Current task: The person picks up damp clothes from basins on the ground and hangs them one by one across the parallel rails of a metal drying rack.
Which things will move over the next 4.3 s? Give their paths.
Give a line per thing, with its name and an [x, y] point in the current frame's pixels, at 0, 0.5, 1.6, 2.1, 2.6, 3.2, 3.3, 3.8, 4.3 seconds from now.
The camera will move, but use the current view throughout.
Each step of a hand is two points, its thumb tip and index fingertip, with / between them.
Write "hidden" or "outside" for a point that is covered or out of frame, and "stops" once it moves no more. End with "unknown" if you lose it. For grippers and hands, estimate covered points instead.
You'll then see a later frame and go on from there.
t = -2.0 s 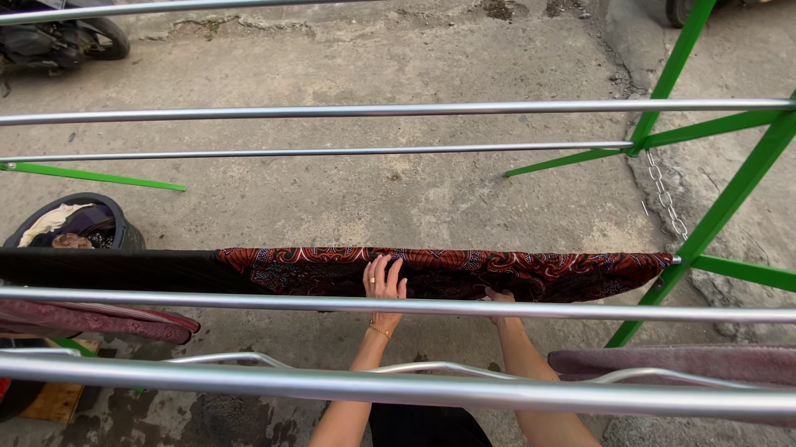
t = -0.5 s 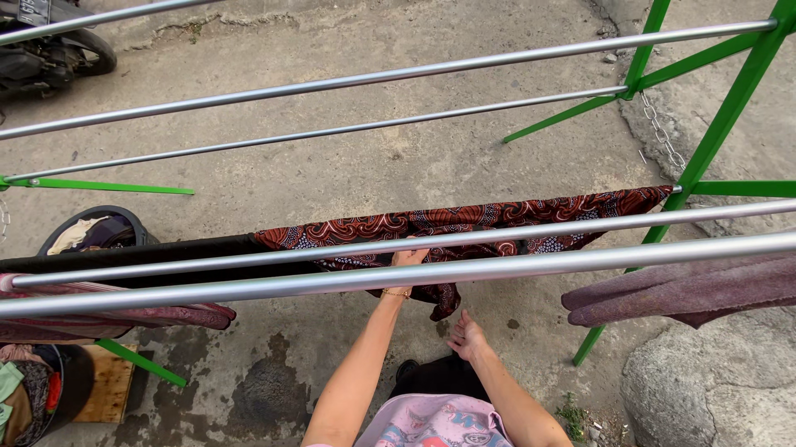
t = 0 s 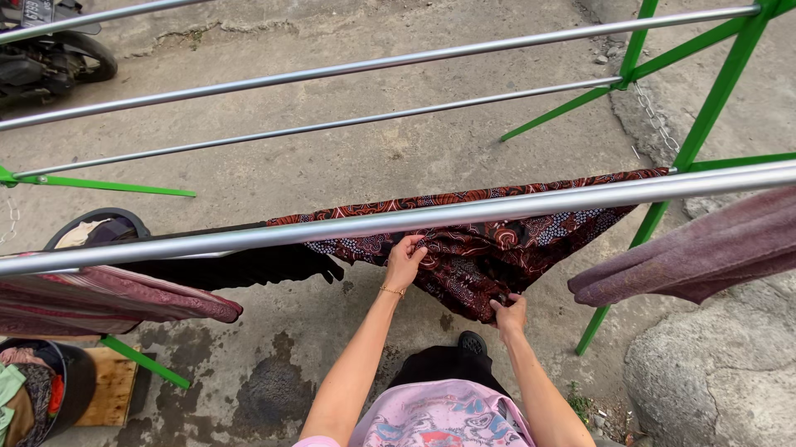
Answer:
red and black batik cloth: [473, 255] [472, 259] [457, 261] [466, 265] [459, 260] [463, 252] [463, 252] [464, 261] [455, 266]
left hand: [425, 249]/[422, 238] [425, 246]/[421, 233] [455, 292]/[449, 295] [399, 255]/[398, 264] [465, 308]/[458, 308] [338, 312]/[333, 304] [312, 317]/[301, 314] [318, 301]/[329, 297] [273, 334]/[266, 335]
right hand: [493, 297]/[507, 294] [494, 300]/[495, 299] [480, 303]/[477, 281] [540, 333]/[541, 320] [473, 320]/[491, 273] [551, 270]/[570, 251] [566, 271]/[590, 253] [577, 283]/[582, 272] [593, 287]/[604, 265]

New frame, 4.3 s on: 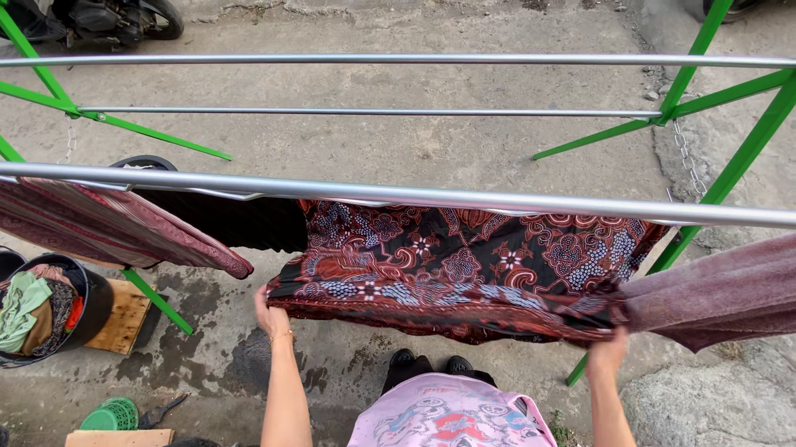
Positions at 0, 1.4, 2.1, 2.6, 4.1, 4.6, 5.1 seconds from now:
red and black batik cloth: [463, 267] [454, 260] [460, 241] [400, 251] stops
mauve towel: [719, 296] [719, 296] [719, 296] [719, 296] [757, 275] [726, 301] [720, 312]
left hand: [279, 289]/[273, 289] [298, 316]/[302, 308] [316, 333]/[309, 319] [343, 257]/[341, 247] [493, 327]/[499, 249] [486, 302]/[492, 312] [468, 303]/[492, 327]
right hand: [597, 320]/[614, 301] [594, 321]/[595, 305] [537, 324]/[545, 305] [696, 240]/[717, 245] [566, 312]/[560, 295] [553, 349]/[541, 335] [515, 306]/[511, 296]

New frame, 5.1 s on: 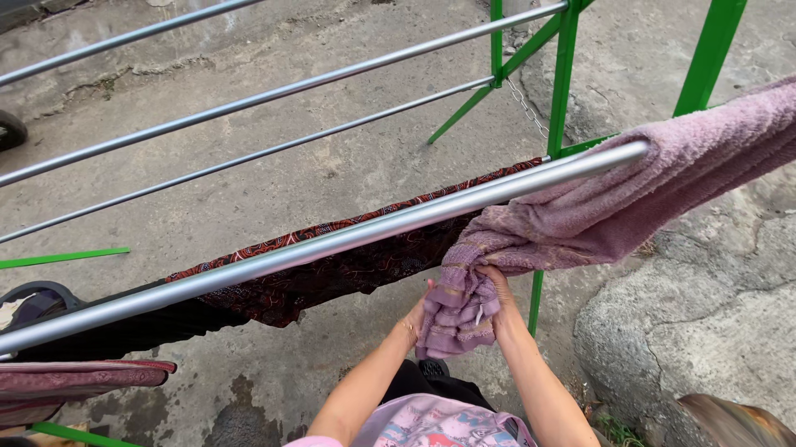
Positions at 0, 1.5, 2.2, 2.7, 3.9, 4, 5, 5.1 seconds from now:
mauve towel: [628, 192] [649, 191] [626, 176] hidden hidden hidden hidden hidden
left hand: [437, 281]/[467, 293] [495, 295]/[466, 253] [478, 262]/[471, 248] [317, 304]/[314, 299] outside outside outside outside
right hand: [478, 265]/[471, 259] [477, 247]/[486, 238] [530, 258]/[554, 253] [380, 277]/[378, 277] [43, 427]/[51, 432] [23, 433]/[33, 437] outside outside

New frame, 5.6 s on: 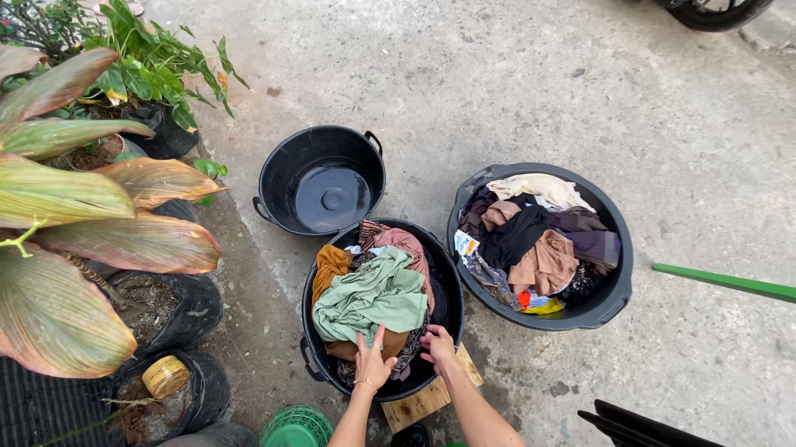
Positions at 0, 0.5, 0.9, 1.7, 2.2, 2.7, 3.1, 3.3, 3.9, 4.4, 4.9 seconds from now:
dark brown patterned garment: [405, 358] [397, 359] [392, 348] [464, 370] [464, 412] [476, 423] outside outside outside outside outside
light green garment: [369, 298] [366, 303] [358, 307] [364, 307] [344, 343] stops
left hand: [395, 361]/[381, 320] [388, 357]/[387, 326] [366, 353]/[361, 341] [380, 351]/[370, 337] [400, 336]/[461, 340] [432, 356]/[476, 403] [439, 378]/[496, 435] outside/[472, 375] [433, 394]/[424, 349] [424, 406]/outside [434, 423]/outside
right hand: [422, 327]/[429, 318] [402, 328]/[419, 317] [397, 333]/[404, 322] [488, 377]/[487, 342] outside/[469, 409] [536, 373]/[508, 347] [520, 324]/[484, 315] [442, 336]/[462, 318] [369, 338]/[395, 266] [504, 366]/[432, 309] [437, 410]/[431, 366]

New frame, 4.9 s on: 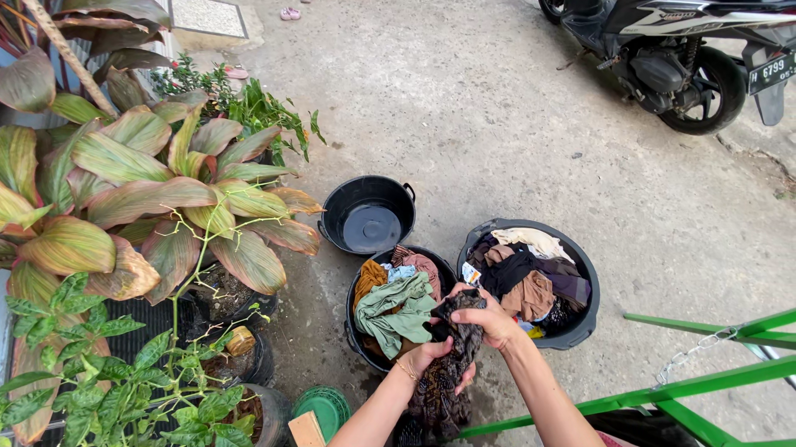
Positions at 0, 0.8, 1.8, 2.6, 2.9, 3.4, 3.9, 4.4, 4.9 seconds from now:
dark brown patterned garment: [450, 360] [442, 353] [452, 342] [428, 316] [428, 304] [432, 287] [436, 284] [453, 297] [443, 281]
left hand: [449, 338]/[469, 359] [461, 321]/[450, 321] [480, 341]/[475, 337] [431, 286]/[432, 286] [429, 285]/[432, 290] [442, 276]/[446, 279] [436, 283]/[448, 284] [414, 313]/[461, 317] [475, 329]/[447, 322]
right hand: [454, 314]/[452, 299] [419, 291]/[431, 276] [427, 290]/[435, 293] [459, 299]/[468, 284] [430, 326]/[479, 290] [434, 330]/[433, 300] [430, 351]/[422, 336] [457, 292]/[454, 279] [434, 282]/[445, 271]

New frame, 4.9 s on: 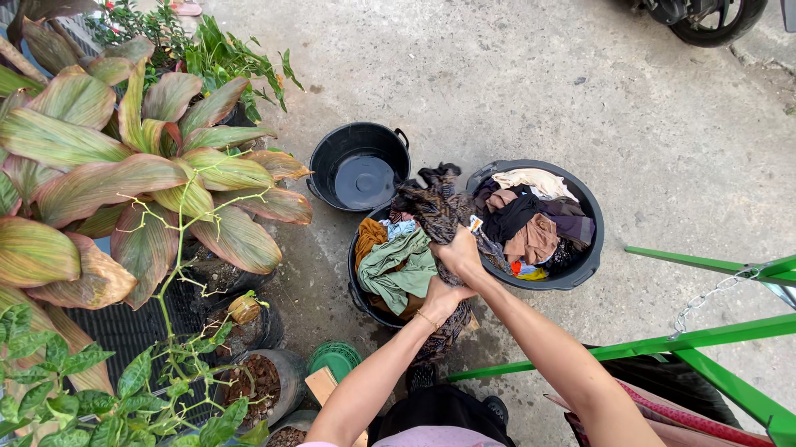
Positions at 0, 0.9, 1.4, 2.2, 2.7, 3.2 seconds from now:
dark brown patterned garment: [442, 242] [432, 275] [408, 238] [406, 250] [438, 277] [453, 272]
left hand: [477, 289]/[447, 282] [440, 254]/[449, 256] [446, 252]/[444, 254] [439, 235]/[440, 241] [415, 270]/[453, 275] [450, 316]/[462, 301]
right hand: [433, 245]/[443, 231] [462, 265]/[432, 266] [435, 309]/[457, 297] [429, 296]/[448, 275] [438, 272]/[434, 269] [430, 273]/[440, 268]

